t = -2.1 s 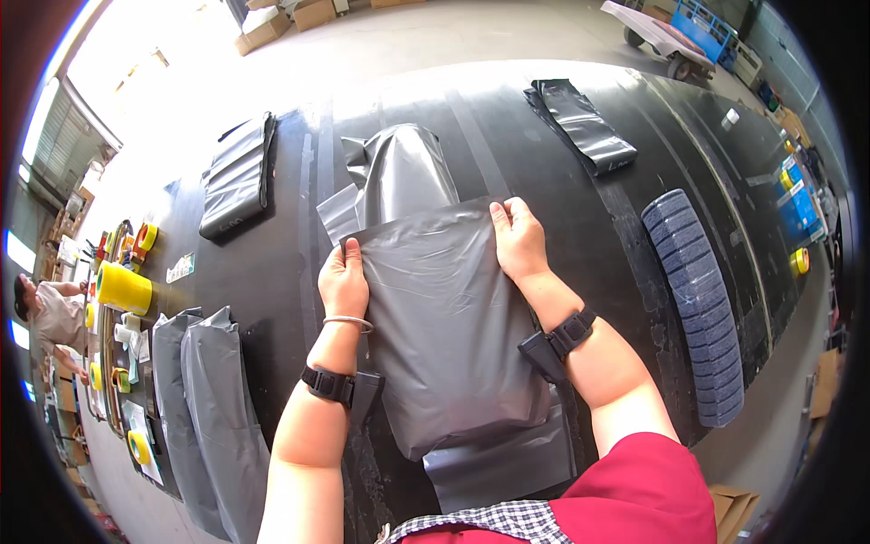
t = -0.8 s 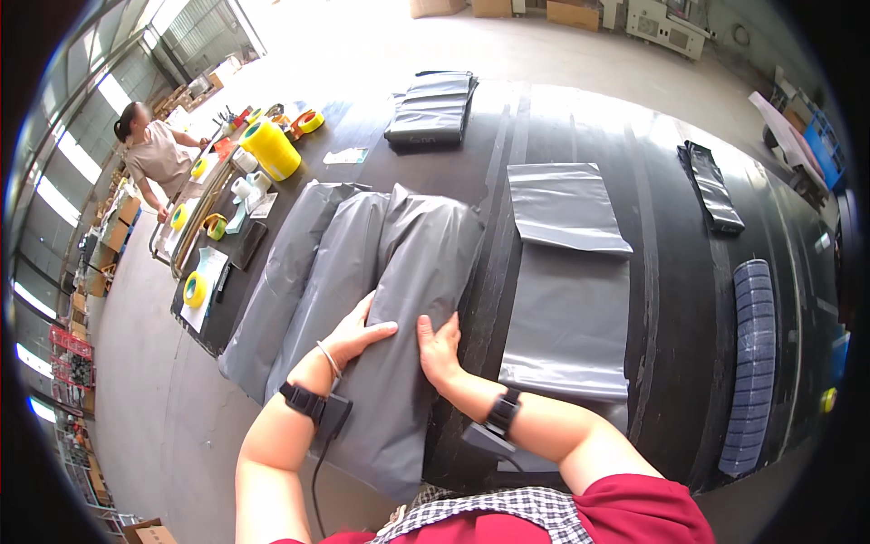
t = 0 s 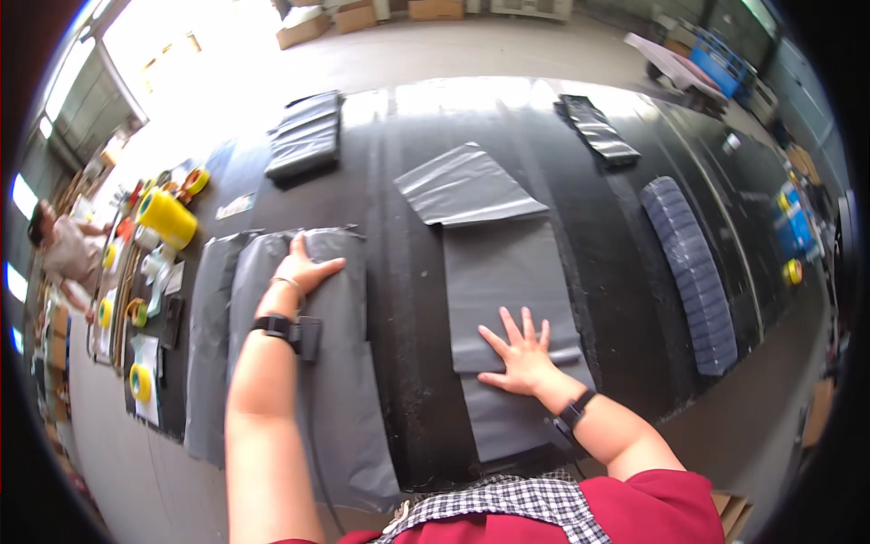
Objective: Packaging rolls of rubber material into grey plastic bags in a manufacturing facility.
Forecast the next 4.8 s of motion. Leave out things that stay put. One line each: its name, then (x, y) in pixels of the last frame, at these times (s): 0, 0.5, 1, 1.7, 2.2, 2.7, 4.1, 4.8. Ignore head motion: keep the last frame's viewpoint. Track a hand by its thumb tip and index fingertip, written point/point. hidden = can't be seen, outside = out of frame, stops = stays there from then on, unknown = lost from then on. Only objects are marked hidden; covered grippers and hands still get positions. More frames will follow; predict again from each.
grey plastic mailing bag: (507, 296) (530, 293) (549, 267) (564, 267) (546, 262) (589, 265) (549, 308) (553, 305)
wrapped blue-grey rubber roll: (693, 272) (693, 272) (699, 274) (702, 340) (676, 406) (636, 424) (581, 452) hidden
left hand: (340, 265)/(295, 231) (530, 292)/(517, 244) (582, 349)/(584, 287) (591, 367)/(591, 348) (566, 351)/(562, 348) (601, 356)/(603, 350) (554, 465)/(541, 442) (555, 473)/(555, 460)
right hand: (483, 376)/(484, 329) (631, 355)/(656, 303) (711, 313)/(721, 287) (708, 375)/(722, 341) (713, 454)/(683, 422) (678, 453)/(647, 428) (621, 443)/(619, 438) unknown

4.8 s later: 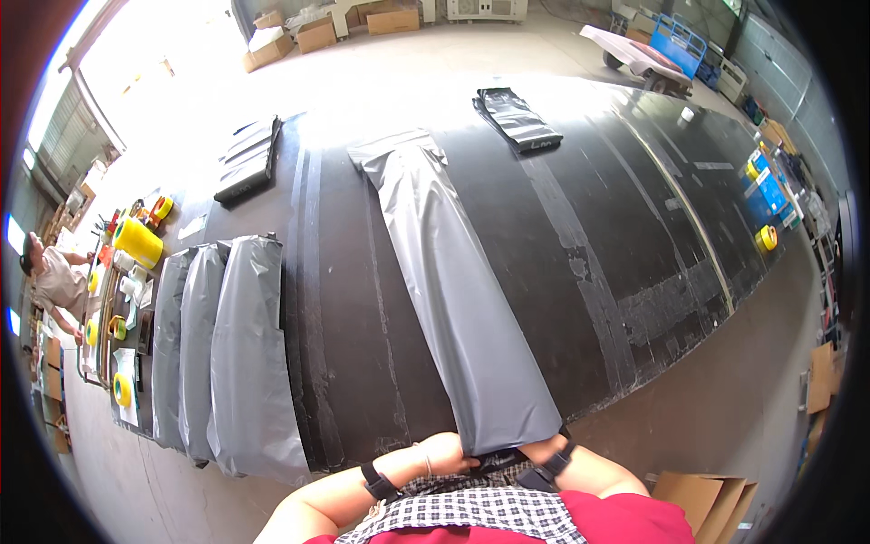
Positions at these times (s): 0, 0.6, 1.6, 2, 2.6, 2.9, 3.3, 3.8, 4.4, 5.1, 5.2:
grey plastic mailing bag: (455, 292) (434, 258) (435, 280) (438, 288) (440, 294) (432, 300) (434, 301) (435, 297) (435, 271) (418, 254) (427, 267)
thin adhesive backing strip: hidden hidden (484, 425) (480, 422) (484, 423) (464, 433) (487, 425) (688, 466) hidden hidden hidden
left hand: (475, 465)/(477, 451) (445, 437)/(449, 423) (394, 337)/(392, 345) (430, 428)/(402, 411) (432, 442)/(413, 428) (409, 449)/(405, 446) (409, 455)/(408, 445) (388, 441)/(386, 420) (377, 299)/(381, 295) (374, 315)/(385, 311) (377, 345)/(390, 341)

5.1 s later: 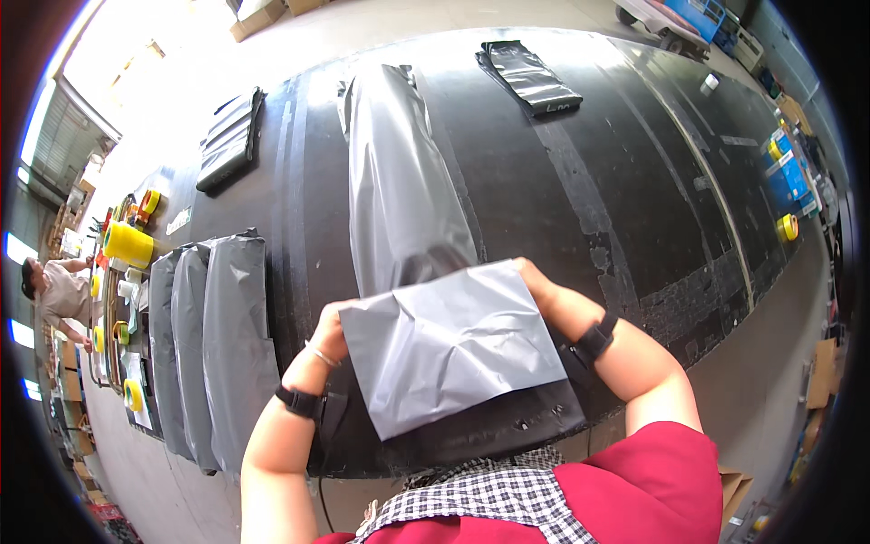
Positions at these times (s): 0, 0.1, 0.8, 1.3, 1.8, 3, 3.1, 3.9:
filled grey plastic package: (238, 347) (238, 347) (238, 347) (238, 347) (238, 347) (238, 347) (238, 347) (258, 343)
grey plastic mailing bag: (415, 245) (425, 262) (418, 313) (417, 279) (418, 260) (405, 286) (405, 286) (301, 363)
left hand: (368, 314)/(380, 308) (373, 349)/(386, 344) (355, 364)/(353, 338) (326, 237)/(332, 255) (360, 247)/(361, 264) (368, 373)/(351, 357) (374, 338)/(345, 311) (263, 427)/(223, 396)
right hand: (489, 287)/(474, 282) (499, 322)/(481, 319) (526, 369)/(514, 311) (481, 202)/(491, 204) (463, 215)/(471, 220) (509, 336)/(517, 312) (496, 298)/(508, 268) (315, 346)/(368, 310)

